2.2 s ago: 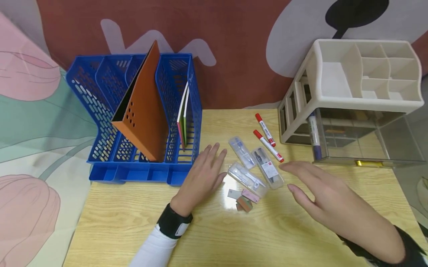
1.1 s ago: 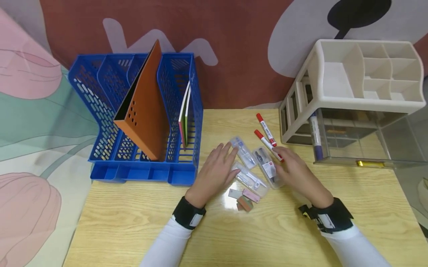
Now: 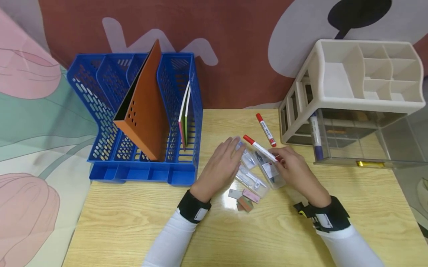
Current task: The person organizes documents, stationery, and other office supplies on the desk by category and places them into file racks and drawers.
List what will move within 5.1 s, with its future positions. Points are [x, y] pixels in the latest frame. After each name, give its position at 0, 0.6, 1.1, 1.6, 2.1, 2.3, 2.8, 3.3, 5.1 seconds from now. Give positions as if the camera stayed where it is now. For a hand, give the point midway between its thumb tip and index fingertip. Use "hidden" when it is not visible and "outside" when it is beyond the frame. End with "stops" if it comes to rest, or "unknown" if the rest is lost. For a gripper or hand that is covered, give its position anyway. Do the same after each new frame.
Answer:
red-capped white marker: [261, 149] [256, 162] [257, 164] [263, 161] [266, 160] [274, 161] [287, 169] [317, 172] [361, 146]
left hand: [244, 153] [244, 159] [242, 164] [249, 166] [254, 170] [252, 170] [245, 169] [237, 169] [223, 180]
right hand: [274, 157] [269, 164] [272, 160] [270, 160] [266, 160] [272, 161] [286, 167] [318, 167] [355, 135]

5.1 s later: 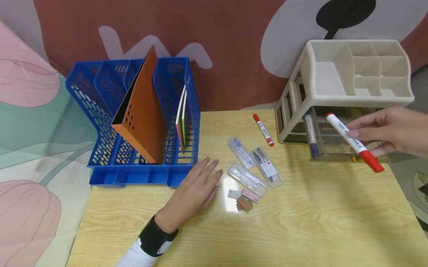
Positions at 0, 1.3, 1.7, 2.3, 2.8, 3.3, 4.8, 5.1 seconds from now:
red-capped white marker: [354, 142] [327, 132] [321, 130] stops
left hand: [221, 180] [219, 184] [221, 184] [219, 183] [219, 174] [220, 168] [230, 163] [230, 161]
right hand: [348, 132] [326, 129] [323, 129] [325, 130] [324, 132] [301, 164] [268, 142] [265, 138]

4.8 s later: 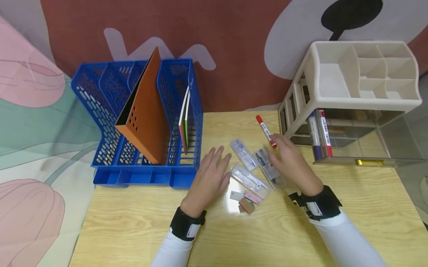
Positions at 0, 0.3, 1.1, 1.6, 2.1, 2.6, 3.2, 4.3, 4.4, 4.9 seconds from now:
red-capped white marker: [266, 131] [266, 131] [265, 127] [253, 140] [243, 164] [245, 170] [254, 159] [287, 165] [293, 166] [323, 163]
right hand: [271, 144] [268, 139] [267, 137] [261, 149] [254, 170] [254, 170] [254, 159] [288, 166] [294, 167] [327, 164]

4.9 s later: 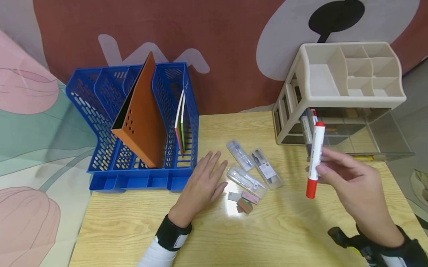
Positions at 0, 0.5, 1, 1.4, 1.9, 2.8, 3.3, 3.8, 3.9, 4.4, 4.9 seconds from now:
red-capped white marker: [316, 159] [331, 156] [344, 149] [347, 142] [344, 135] [327, 131] stops
left hand: [228, 174] [228, 180] [227, 183] [226, 184] [227, 185] [230, 190] [229, 181] [228, 175] [229, 175] [233, 179] [236, 184]
right hand: [320, 161] [340, 156] [354, 145] [350, 138] [346, 130] [331, 128] [333, 127] [347, 129] [352, 129] [383, 143] [385, 157]

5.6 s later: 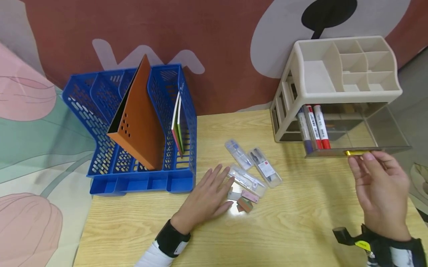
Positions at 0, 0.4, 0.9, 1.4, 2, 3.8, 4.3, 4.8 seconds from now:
clear drawer with gold handle: [352, 130] [351, 125] [346, 116] [341, 110] stops
clear drawer with gold handle: hidden hidden hidden [322, 125] [322, 125] [328, 133] [329, 138] [331, 142]
left hand: [234, 191] [231, 193] [225, 198] stops
right hand: [370, 153] [369, 145] [361, 127] [354, 112] [350, 115] [339, 142] unknown

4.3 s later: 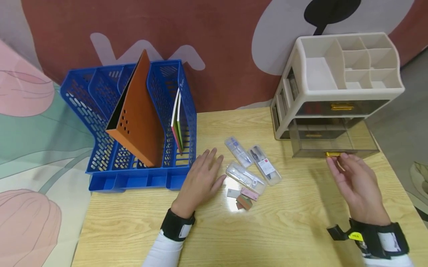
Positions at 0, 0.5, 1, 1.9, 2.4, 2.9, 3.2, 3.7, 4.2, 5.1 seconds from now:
orange and green eraser: [244, 201] [244, 201] [244, 201] [244, 201] [244, 201] [241, 200] [237, 198] [239, 198] [246, 192] [301, 146]
left hand: [225, 166] [224, 165] [225, 168] [224, 178] [222, 180] [217, 184] [214, 185] [215, 186] [215, 184] [221, 189]

